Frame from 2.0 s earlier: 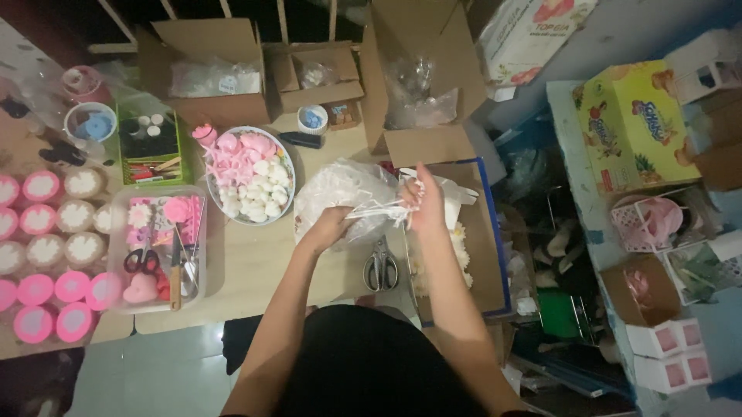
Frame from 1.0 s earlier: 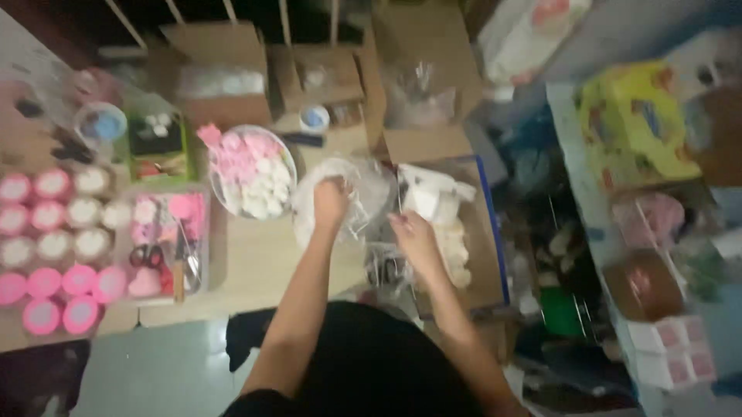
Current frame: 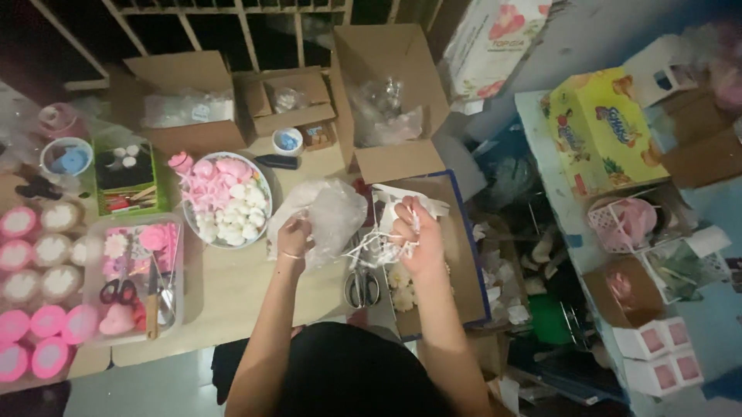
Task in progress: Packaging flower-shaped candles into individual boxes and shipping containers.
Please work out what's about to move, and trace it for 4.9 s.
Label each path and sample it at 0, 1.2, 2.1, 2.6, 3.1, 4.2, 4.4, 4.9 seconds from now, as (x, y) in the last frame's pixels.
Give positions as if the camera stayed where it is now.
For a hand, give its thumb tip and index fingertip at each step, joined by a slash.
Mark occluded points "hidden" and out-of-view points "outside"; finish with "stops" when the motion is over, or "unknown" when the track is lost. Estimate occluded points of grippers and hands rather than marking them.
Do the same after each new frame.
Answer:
bunch of white shredded paper: (388, 240) (327, 239) (357, 248) (370, 245) (392, 245) (379, 232) (403, 229) (386, 277)
left hand: (312, 227)/(315, 219) (332, 239)/(335, 228) (328, 224)/(328, 222) (356, 209)/(377, 212) (390, 229)/(411, 221) (373, 206)/(379, 200) (401, 228)/(407, 199) (383, 235)/(413, 219)
right hand: (417, 199)/(410, 210) (334, 233)/(332, 223) (382, 230)/(374, 229) (381, 218)/(374, 219) (384, 250)/(389, 242) (439, 248)/(438, 231) (415, 243)/(421, 210) (378, 278)/(389, 233)

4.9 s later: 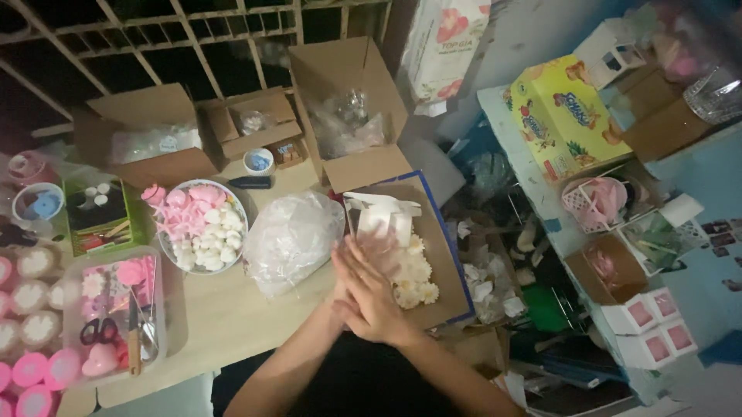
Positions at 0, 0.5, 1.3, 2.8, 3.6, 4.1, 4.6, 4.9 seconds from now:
bunch of white shredded paper: (354, 284) hidden hidden (408, 243) (396, 237) (395, 252) (418, 276) hidden
small white window box: (400, 222) (400, 222) (390, 225) (408, 245) (398, 244) (396, 250) (419, 279) (409, 283)
left hand: (349, 244)/(377, 225) (334, 243)/(340, 241) (374, 239)/(369, 202) (398, 250)/(396, 220) (384, 241)/(368, 235) (377, 265)/(390, 233) (390, 284)/(395, 254) (310, 284)/(321, 275)
right hand: (344, 284)/(347, 239) (380, 245)/(379, 249) (423, 243)/(423, 234) (409, 255)/(422, 238) (411, 261)/(405, 241) (408, 262)/(401, 233) (433, 296)/(428, 281) (424, 300)/(424, 295)

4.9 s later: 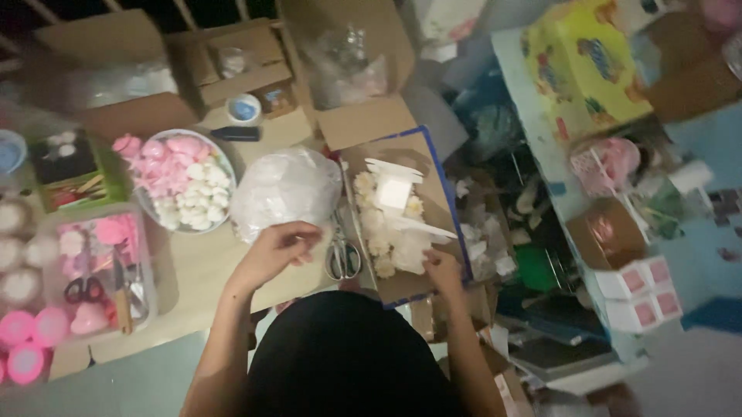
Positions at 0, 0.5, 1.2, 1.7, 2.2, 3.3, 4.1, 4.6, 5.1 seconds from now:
bunch of white shredded paper: hidden hidden hidden (312, 199) (318, 209) (362, 197) hidden hidden hidden
small white window box: (393, 189) (393, 189) (393, 189) (393, 189) (393, 189) (393, 189) (393, 189) (393, 189) (391, 162)
left hand: (312, 249)/(323, 238) (255, 232)/(245, 222) (302, 214)/(305, 201) (302, 200)/(302, 193) (299, 196)/(299, 195) (361, 183)/(369, 176) (346, 182)/(387, 176) (349, 205)/(374, 192) (329, 198)/(326, 193)
right hand: (426, 262)/(426, 257) (282, 219)/(281, 201) (302, 202)/(306, 202) (330, 177)/(320, 180) (362, 171)/(345, 192) (381, 205)/(370, 179) (346, 228)/(361, 177) (339, 228)/(337, 200) (418, 152)/(427, 150)

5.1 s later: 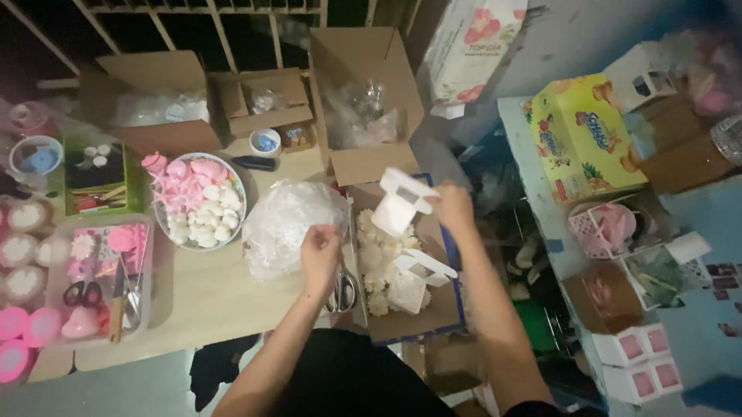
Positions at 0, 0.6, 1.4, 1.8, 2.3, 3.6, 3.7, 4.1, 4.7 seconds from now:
bunch of white shredded paper: hidden (415, 226) (390, 230) (390, 234) (390, 237) (390, 238) (388, 237) (388, 241) (395, 234)
small white window box: (399, 206) (398, 227) (390, 227) (388, 232) (390, 241) (390, 232) (389, 233) (390, 237) (397, 231)
left hand: (337, 235)/(335, 230) (380, 224)/(374, 194) (383, 238)/(376, 211) (371, 236)/(367, 205) (386, 250)/(382, 207) (367, 241)/(382, 224) (368, 247)/(382, 226) (365, 248)/(382, 222) (382, 249)/(387, 216)
right hand: (425, 199)/(433, 198) (426, 236)/(434, 205) (404, 243)/(409, 227) (404, 254)/(403, 243) (398, 256)/(396, 239) (406, 240)/(400, 228) (402, 245)/(398, 228) (403, 251)/(399, 227) (393, 238)/(399, 222)

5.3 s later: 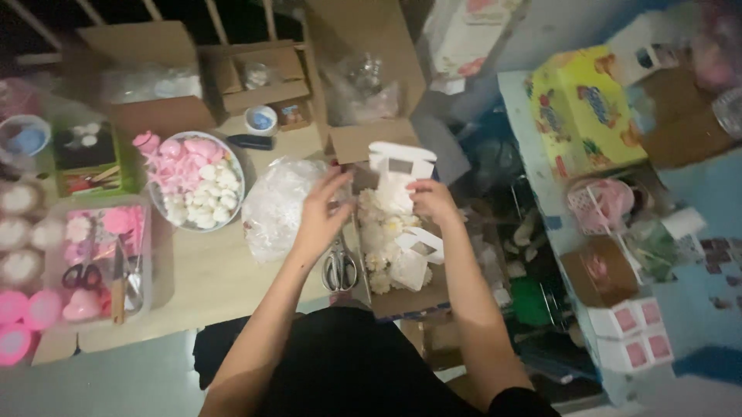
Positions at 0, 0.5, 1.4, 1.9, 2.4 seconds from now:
clear plastic bag of white shredded paper: (284, 206) (281, 198) (309, 226) outside outside
small white window box: (398, 183) (391, 190) (424, 188) stops
left hand: (349, 200)/(346, 175) (294, 234)/(293, 215) (291, 258)/(304, 242) unknown
right hand: (411, 196)/(407, 187) (395, 198)/(397, 196) (300, 251)/(298, 239) outside/(552, 398) outside

